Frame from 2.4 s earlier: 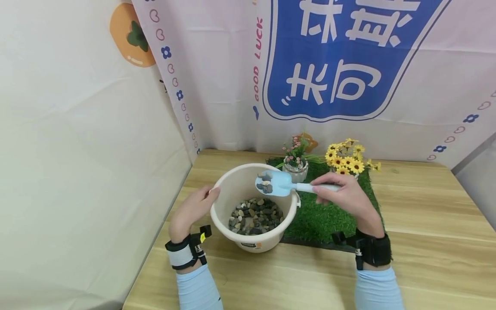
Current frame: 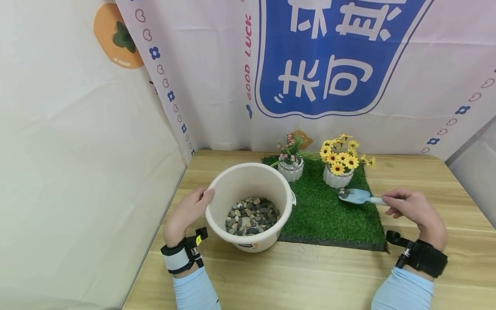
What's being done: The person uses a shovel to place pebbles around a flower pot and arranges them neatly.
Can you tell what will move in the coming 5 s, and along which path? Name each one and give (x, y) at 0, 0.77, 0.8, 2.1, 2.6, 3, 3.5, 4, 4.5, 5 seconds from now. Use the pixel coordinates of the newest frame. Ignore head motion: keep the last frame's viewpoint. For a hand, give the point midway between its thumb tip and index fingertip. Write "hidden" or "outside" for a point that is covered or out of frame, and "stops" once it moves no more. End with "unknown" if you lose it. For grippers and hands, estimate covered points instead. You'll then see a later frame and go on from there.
light blue plastic shovel: (365, 197) (377, 197) (377, 197) (404, 186) (391, 190) (376, 191) (360, 181) (331, 185) (314, 189) (301, 191)
right hand: (375, 198) (384, 198) (384, 198) (417, 192) (408, 193) (399, 193) (389, 183) (353, 182) (335, 182) (318, 188)

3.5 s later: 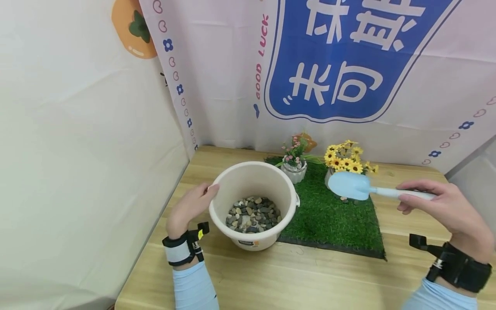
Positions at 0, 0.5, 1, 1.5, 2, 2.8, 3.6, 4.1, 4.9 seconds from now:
light blue plastic shovel: (363, 188) (336, 189) (319, 192) (307, 193) (296, 191) (286, 196) (263, 196) (259, 209) (262, 207)
right hand: (392, 192) (358, 188) (341, 187) (324, 192) (313, 194) (302, 195) (274, 187) (262, 197) (259, 195)

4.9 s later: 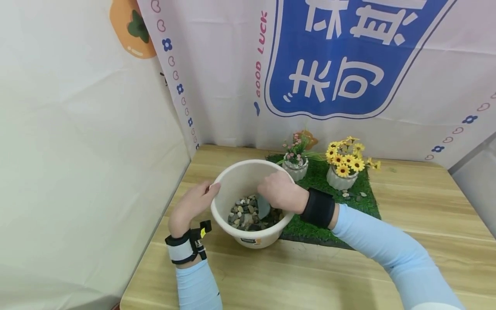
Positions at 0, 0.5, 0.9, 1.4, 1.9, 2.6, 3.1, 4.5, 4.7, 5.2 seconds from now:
light blue plastic shovel: (263, 206) (262, 205) (257, 205) (250, 219) (251, 218) (251, 207) (252, 197) (287, 174) (294, 171) (306, 168)
scoopful of pebbles: hidden hidden hidden hidden hidden (236, 219) (233, 206) (265, 178) (272, 174) (285, 169)
right hand: (261, 194) (262, 193) (262, 197) (253, 215) (251, 213) (255, 201) (258, 193) (295, 173) (305, 171) (317, 169)

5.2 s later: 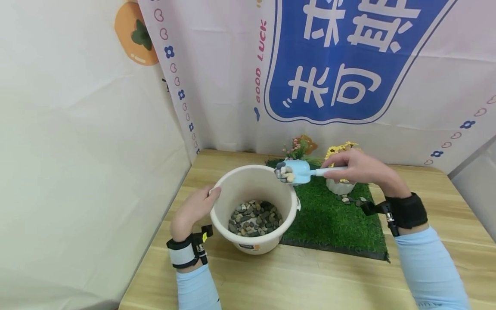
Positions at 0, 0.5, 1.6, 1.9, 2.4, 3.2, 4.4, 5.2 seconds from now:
light blue plastic shovel: (305, 172) (321, 171) (342, 192) (340, 196) (342, 197) (340, 196) (379, 207) (381, 201)
scoopful of pebbles: (284, 173) (301, 169) (324, 189) (325, 194) (327, 195) (321, 194) (326, 195) (326, 195)
right hand: (316, 173) (331, 173) (350, 197) (348, 200) (347, 199) (344, 197) (383, 207) (397, 201)

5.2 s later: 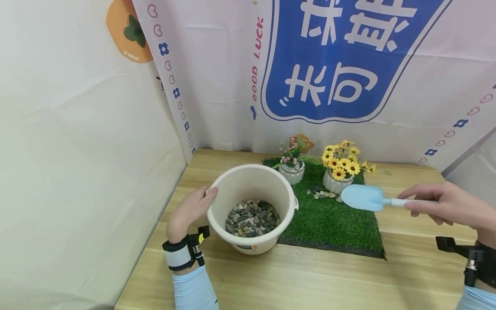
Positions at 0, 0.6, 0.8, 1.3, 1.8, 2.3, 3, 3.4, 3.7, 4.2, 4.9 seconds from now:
light blue plastic shovel: (377, 200) (368, 187) (359, 180) (332, 179) (307, 184) (284, 194) (269, 207) (264, 206) (260, 209) (261, 217) (255, 221)
right hand: (394, 200) (388, 191) (379, 185) (351, 182) (322, 186) (293, 195) (276, 204) (270, 203) (265, 204) (264, 203) (257, 212)

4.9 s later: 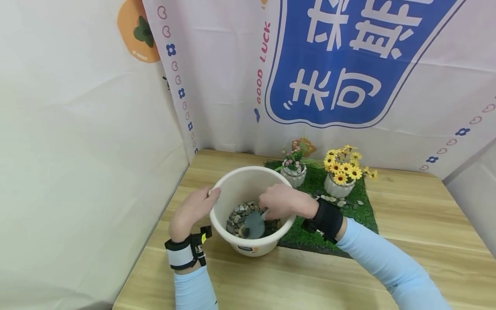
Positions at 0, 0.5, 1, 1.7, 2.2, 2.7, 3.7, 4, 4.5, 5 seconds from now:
light blue plastic shovel: (257, 222) (247, 223) (247, 222) (248, 211) (254, 205) (266, 194) (298, 174) (309, 175) (320, 179) (320, 187)
scoopful of pebbles: hidden hidden (237, 230) (230, 223) (235, 213) (247, 201) (277, 175) (289, 175) (301, 178) (302, 186)
right hand: (259, 213) (248, 220) (250, 217) (256, 205) (265, 197) (280, 187) (314, 173) (326, 174) (335, 180) (334, 187)

